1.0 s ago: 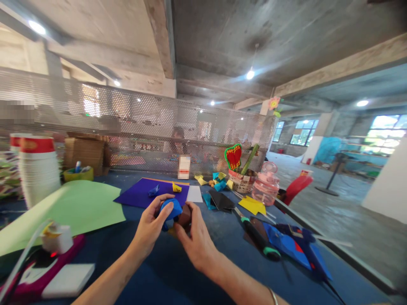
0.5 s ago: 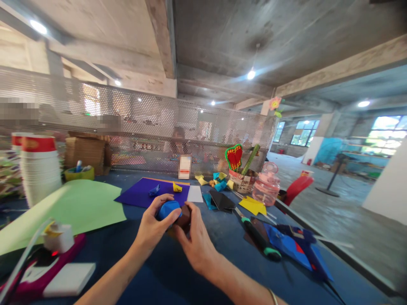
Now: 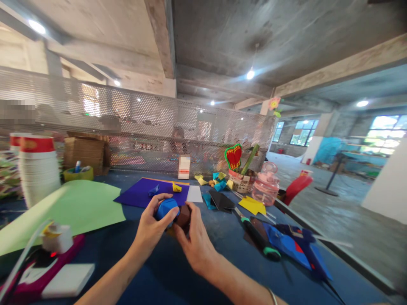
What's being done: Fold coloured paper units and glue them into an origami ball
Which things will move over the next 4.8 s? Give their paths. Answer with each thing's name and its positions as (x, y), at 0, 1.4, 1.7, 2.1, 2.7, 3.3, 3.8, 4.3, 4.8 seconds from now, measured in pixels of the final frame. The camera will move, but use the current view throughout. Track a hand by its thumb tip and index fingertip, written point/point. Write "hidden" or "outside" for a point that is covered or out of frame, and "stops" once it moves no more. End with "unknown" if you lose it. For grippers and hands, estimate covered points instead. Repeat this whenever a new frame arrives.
multicoloured origami ball: (174, 216) (175, 217) (176, 217) (176, 214) (175, 214) (178, 209) (175, 221) (172, 229) (167, 229)
blue folded paper unit: (153, 191) (153, 191) (153, 191) (153, 191) (153, 191) (153, 191) (153, 191) (153, 191) (167, 193)
left hand: (177, 207)/(171, 198) (176, 209)/(176, 200) (177, 210)/(178, 201) (176, 205)/(176, 198) (174, 207)/(169, 190) (173, 203)/(173, 193) (176, 212)/(176, 201) (170, 214)/(179, 208) (167, 228)/(178, 207)
right hand: (179, 226)/(185, 204) (179, 226)/(185, 205) (179, 226)/(186, 205) (177, 223)/(186, 202) (188, 205)/(175, 212) (179, 224)/(188, 198) (196, 200)/(190, 200) (167, 193)/(163, 190) (168, 189)/(166, 190)

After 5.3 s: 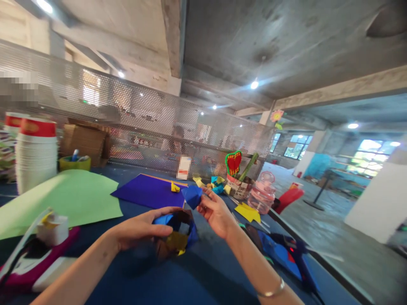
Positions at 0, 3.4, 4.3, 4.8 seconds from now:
multicoloured origami ball: (175, 233) (175, 231) (173, 234) (185, 220)
blue folded paper unit: (192, 197) (162, 192) (162, 195) (171, 197)
left hand: (174, 230)/(184, 212) (162, 193)/(162, 188) (165, 195)/(160, 195) (169, 198)/(168, 187)
right hand: (201, 196)/(202, 189) (204, 201)/(199, 193) (167, 237)/(170, 214) (181, 229)/(188, 205)

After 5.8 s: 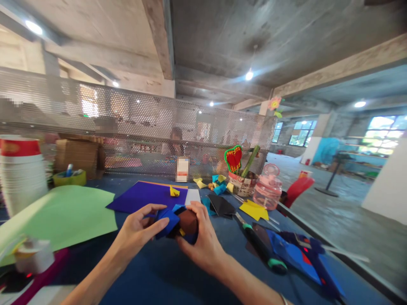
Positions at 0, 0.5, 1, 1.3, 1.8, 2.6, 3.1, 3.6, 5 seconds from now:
multicoloured origami ball: (181, 224) (181, 226) (181, 227) (181, 228) (180, 229) stops
left hand: (169, 218)/(165, 208) (168, 217)/(164, 207) (168, 219)/(165, 207) (169, 219)/(165, 209) (169, 220)/(164, 209) (169, 222)/(167, 208) (169, 219)/(166, 208) (170, 221)/(166, 211) (172, 222)/(177, 209)
right hand: (183, 237)/(187, 208) (181, 239)/(186, 210) (181, 240)/(185, 210) (181, 241)/(184, 211) (181, 241)/(184, 211) (180, 243)/(183, 213) (181, 242)/(184, 212) (180, 244)/(182, 213) (177, 243)/(183, 212)

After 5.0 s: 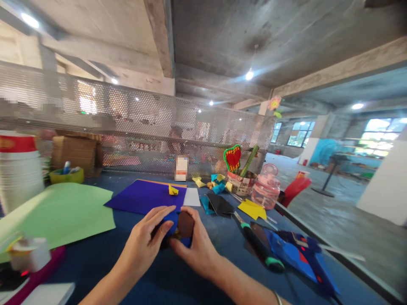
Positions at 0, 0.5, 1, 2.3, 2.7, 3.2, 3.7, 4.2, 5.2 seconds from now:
blue folded paper unit: (170, 222) (170, 222) (170, 223) (172, 213) (173, 219) (175, 217) (175, 219) stops
left hand: (170, 221)/(176, 208) (171, 222)/(176, 209) (171, 223)/(177, 210) (164, 212)/(166, 203) (168, 218)/(166, 203) (170, 215)/(170, 205) (167, 220)/(169, 206) (165, 226)/(174, 211) (166, 224)/(171, 220)
right hand: (175, 242)/(182, 211) (175, 244)/(181, 211) (174, 246)/(179, 211) (185, 227)/(194, 200) (176, 231)/(181, 209) (181, 228)/(184, 207) (183, 230)/(182, 211) (179, 231)/(177, 217) (181, 228)/(179, 217)

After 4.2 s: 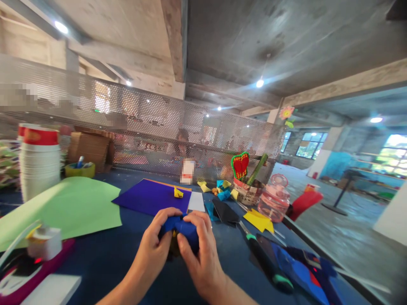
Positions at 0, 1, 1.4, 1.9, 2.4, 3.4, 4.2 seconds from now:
left hand: (171, 229)/(181, 215) (172, 227)/(178, 224) (176, 224)/(179, 221) (177, 223)/(180, 219) (180, 221)/(178, 213) (181, 225)/(180, 214) (181, 226)/(182, 214)
right hand: (185, 236)/(185, 221) (188, 233)/(186, 222) (189, 231)/(188, 220) (190, 229)/(188, 220) (190, 223)/(190, 220) (192, 225)/(192, 220) (195, 223)/(193, 218)

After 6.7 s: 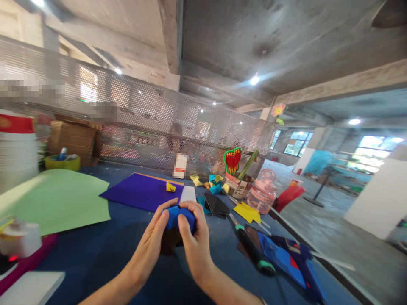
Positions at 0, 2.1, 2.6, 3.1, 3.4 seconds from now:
multicoloured origami ball: (177, 228) (171, 219) (154, 220) (152, 231) (149, 225)
left hand: (168, 210)/(175, 199) (173, 219)/(167, 202) (158, 201)/(160, 209) (163, 208)/(163, 199) (158, 200)/(159, 197)
right hand: (184, 216)/(182, 209) (194, 205)/(182, 219) (186, 210)/(178, 236) (184, 211)/(176, 233) (177, 193)/(176, 190)

